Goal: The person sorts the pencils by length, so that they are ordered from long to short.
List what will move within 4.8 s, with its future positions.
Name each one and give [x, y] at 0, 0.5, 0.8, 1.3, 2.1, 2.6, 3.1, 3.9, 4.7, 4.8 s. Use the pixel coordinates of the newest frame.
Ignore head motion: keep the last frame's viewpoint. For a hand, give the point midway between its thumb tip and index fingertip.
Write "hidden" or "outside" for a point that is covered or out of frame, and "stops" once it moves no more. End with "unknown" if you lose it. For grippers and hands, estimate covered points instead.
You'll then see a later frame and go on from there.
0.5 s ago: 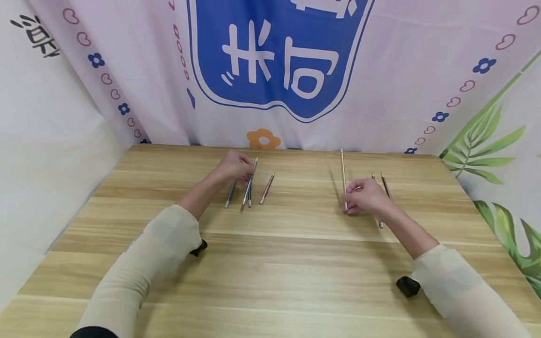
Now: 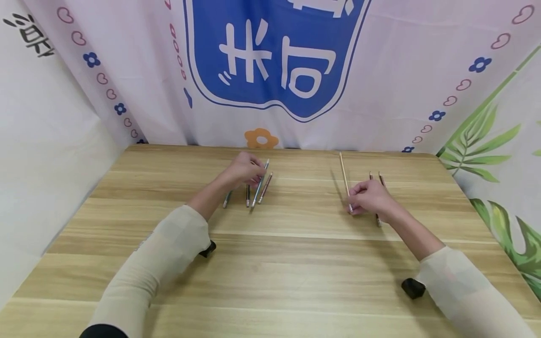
long yellow pencil: [346, 181] [353, 190] [357, 192] [360, 194] [364, 195] stops
medium teal pencil: [260, 184] [271, 184] [275, 186] [283, 188] [296, 191] [300, 191] [307, 192] [321, 197] [331, 200] [332, 200]
left hand: [258, 173] [267, 174] [272, 175] [281, 177] [293, 180] [298, 180] [305, 181] [318, 187] [328, 189] [330, 190]
right hand: [340, 198] [346, 201] [352, 201] [354, 202] [352, 203] [353, 205] [353, 197] stops

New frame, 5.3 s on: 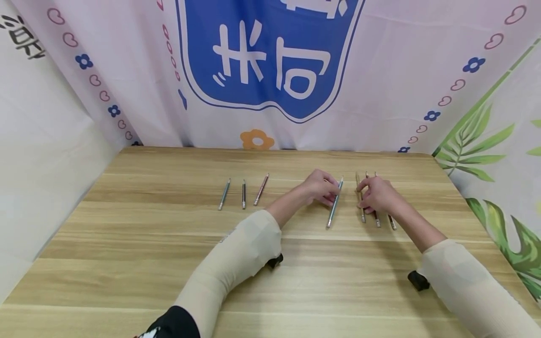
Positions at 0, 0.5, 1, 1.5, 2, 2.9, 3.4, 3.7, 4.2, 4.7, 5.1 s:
medium teal pencil: [336, 203] [342, 204] [347, 203] [348, 200] [348, 199] [350, 201] [350, 201] [351, 202] [350, 203] [346, 205] [346, 205]
left hand: [331, 192] [336, 192] [340, 191] [341, 190] [341, 190] [343, 190] [344, 191] [344, 190] [344, 192] [336, 192] [330, 192]

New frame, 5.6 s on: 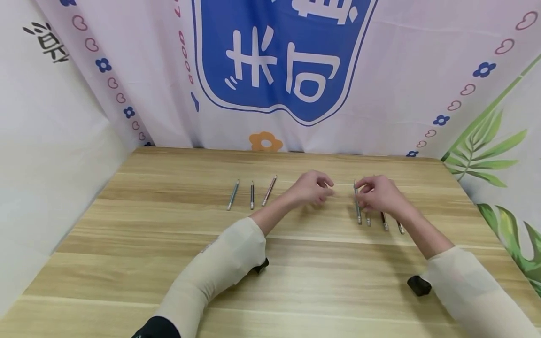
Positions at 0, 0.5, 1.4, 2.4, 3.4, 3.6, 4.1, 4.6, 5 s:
short red pencil: [270, 190] [270, 190] [270, 190] [270, 190] [265, 195] [267, 193] [271, 193] [278, 193] [284, 192]
left hand: [326, 191] [306, 186] [272, 181] [249, 178] [232, 175] [229, 175] [226, 176] stops
right hand: [346, 193] [328, 193] [300, 193] [268, 188] [259, 190] [260, 190] [265, 192] [269, 190] [274, 189]

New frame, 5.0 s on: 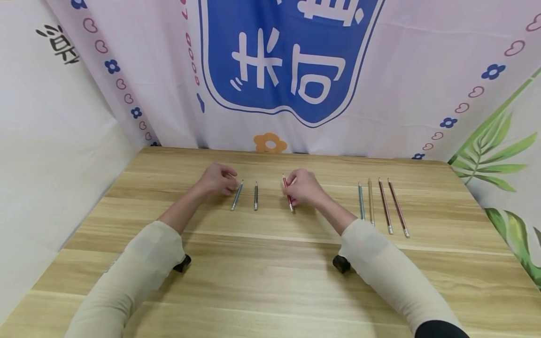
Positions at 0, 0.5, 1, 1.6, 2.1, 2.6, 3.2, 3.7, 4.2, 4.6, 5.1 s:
short red pencil: [288, 193] [298, 194] [311, 193] [335, 193] [343, 194] [347, 195] [349, 197] [349, 201] stops
short blue pencil: [238, 195] [238, 195] [238, 195] [237, 197] [237, 197] [238, 196] [239, 195] [242, 194] [246, 193] [250, 192] [262, 192]
left hand: [230, 181] [232, 182] [234, 183] [236, 185] [235, 185] [235, 185] [237, 185] [239, 183] [243, 182] [249, 181] [259, 182]
right hand: [278, 190] [287, 190] [300, 188] [324, 189] [332, 190] [337, 191] [339, 193] [339, 195] stops

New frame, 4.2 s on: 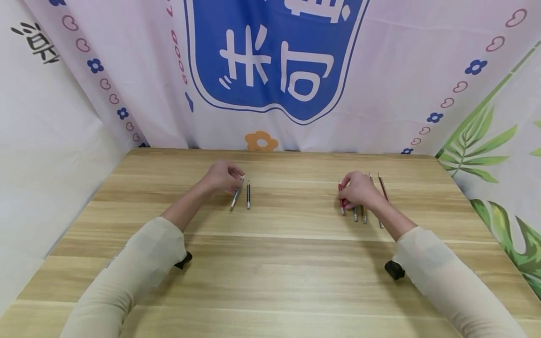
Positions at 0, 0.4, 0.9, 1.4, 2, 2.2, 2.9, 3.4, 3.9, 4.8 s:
short blue pencil: [238, 192] [242, 192] [253, 191] [265, 192] [277, 195] [282, 195] [296, 198] [308, 196] [320, 197] [328, 199]
left hand: [235, 182] [240, 181] [251, 181] [262, 182] [275, 185] [279, 185] [294, 187] [305, 186] [315, 187] [322, 188]

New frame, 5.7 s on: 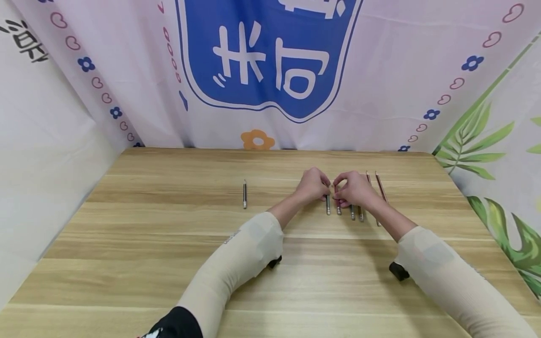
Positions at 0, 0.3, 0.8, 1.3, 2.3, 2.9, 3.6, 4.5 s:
left hand: [322, 189] [321, 189] [321, 189] [318, 189] [273, 179] [249, 177] [235, 181] [235, 187]
right hand: [326, 192] [326, 192] [326, 192] [327, 188] [313, 183] [290, 186] [270, 187] [262, 187]

